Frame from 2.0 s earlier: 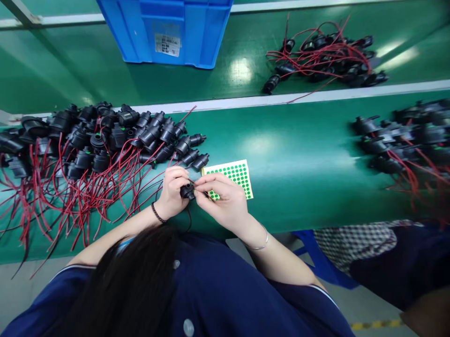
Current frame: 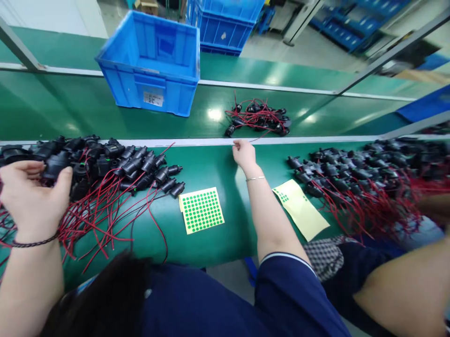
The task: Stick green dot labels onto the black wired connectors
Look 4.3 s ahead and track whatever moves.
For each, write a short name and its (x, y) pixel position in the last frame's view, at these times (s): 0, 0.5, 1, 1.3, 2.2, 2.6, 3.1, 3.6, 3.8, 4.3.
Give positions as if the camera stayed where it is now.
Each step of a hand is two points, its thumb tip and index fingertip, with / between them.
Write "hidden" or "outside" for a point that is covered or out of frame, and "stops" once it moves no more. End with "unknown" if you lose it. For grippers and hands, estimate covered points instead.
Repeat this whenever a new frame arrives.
black connector with wires: (55, 168) outside (27, 184) stops
black connector with wires: (231, 130) (226, 134) (209, 136) (177, 174) (178, 205) (180, 201) (179, 202) (178, 200) stops
yellow sheet of green dot labels: (202, 210) (202, 210) (202, 210) (202, 210) (203, 212) (199, 217) (197, 223) (203, 221) (203, 220) (201, 217)
left hand: (72, 173)/(43, 163) (14, 187)/outside unknown
right hand: (234, 147)/(231, 143) (227, 134)/(227, 132) (205, 143)/(209, 131) (180, 185)/(184, 167) (216, 195)/(217, 188) (190, 210)/(190, 198) (191, 206)/(187, 204) (193, 203)/(190, 200) (193, 203)/(190, 202) (197, 199)/(196, 202)

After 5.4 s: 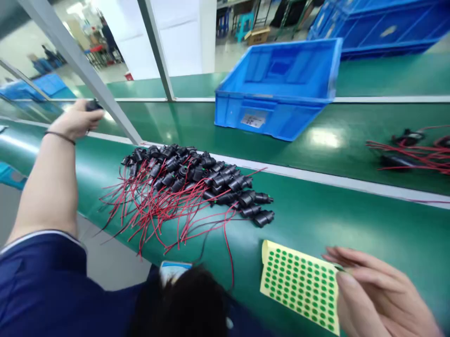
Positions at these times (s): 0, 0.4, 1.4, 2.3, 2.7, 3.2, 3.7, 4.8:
black connector with wires: (94, 106) (131, 137) (234, 222) (237, 231) (238, 232) (235, 231) (234, 233) (239, 243)
green dot label: (340, 269) (300, 249) hidden hidden (248, 235) (244, 236) (244, 237) hidden
right hand: (331, 265)/(337, 267) (305, 254)/(304, 257) (252, 263)/(252, 272) (249, 241)/(251, 243) (249, 240)/(250, 242) (243, 240)/(245, 230) (248, 239)/(247, 241) (249, 244)/(246, 250)

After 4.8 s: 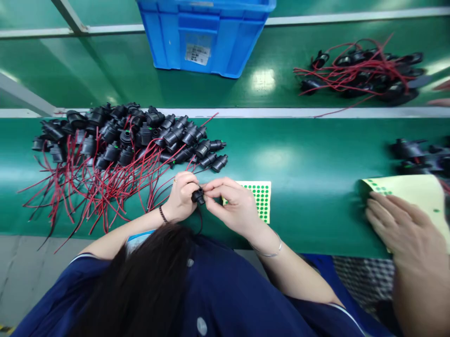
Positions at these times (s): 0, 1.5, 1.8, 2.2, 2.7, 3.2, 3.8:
black connector with wires: (310, 85) (311, 80) (300, 81) (243, 147) (218, 176) (219, 179) (218, 181)
right hand: (205, 194)/(204, 200) (311, 87)/(316, 76) (295, 91)/(300, 81) (239, 154)/(239, 141) (230, 190)/(230, 184) (233, 185)/(233, 186) (228, 184)/(229, 183)

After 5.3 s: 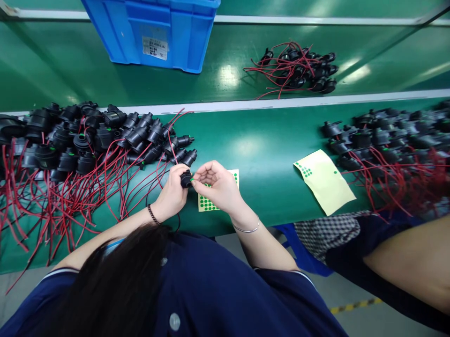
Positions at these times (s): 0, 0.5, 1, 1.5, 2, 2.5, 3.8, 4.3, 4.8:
right hand: (192, 182)/(198, 175) (192, 183)/(199, 177) (195, 184)/(192, 187) (196, 185)/(190, 189) (196, 185)/(190, 185) (193, 184)/(188, 187) (265, 91)/(263, 87) (270, 75)/(265, 75) (313, 73)/(308, 78)

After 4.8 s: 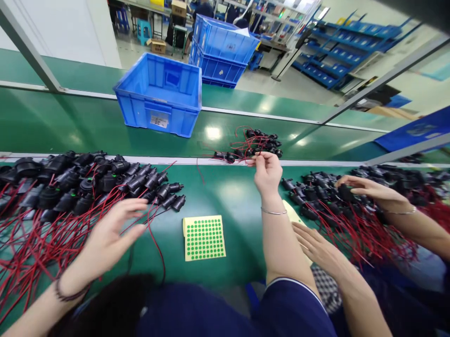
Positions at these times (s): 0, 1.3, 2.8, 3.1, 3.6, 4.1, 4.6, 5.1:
black connector with wires: (262, 157) (180, 224) (181, 218) (181, 217) (180, 221) stops
left hand: (142, 222)/(144, 206) (182, 231)/(180, 222) (184, 220)/(181, 213) (185, 221)/(181, 213) (183, 224)/(182, 215) stops
right hand: (259, 154)/(258, 155) (194, 225)/(192, 219) (195, 222)/(194, 223) (194, 221)/(194, 225) (192, 221)/(195, 223) (187, 226)/(189, 227) (188, 226)/(190, 223) (185, 226)/(186, 221)

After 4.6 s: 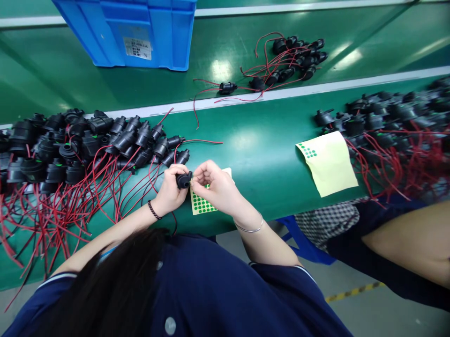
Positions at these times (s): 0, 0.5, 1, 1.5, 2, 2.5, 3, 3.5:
left hand: (187, 181)/(183, 175) (188, 182)/(182, 176) (187, 183)/(182, 180) (185, 181)/(177, 181) (185, 183)/(179, 184) stops
right hand: (192, 183)/(195, 179) (189, 184)/(190, 178) (189, 187)/(190, 180) (191, 183)/(188, 186) (192, 184)/(189, 188) (191, 186)/(185, 189) (191, 186)/(187, 188) (190, 187)/(189, 192)

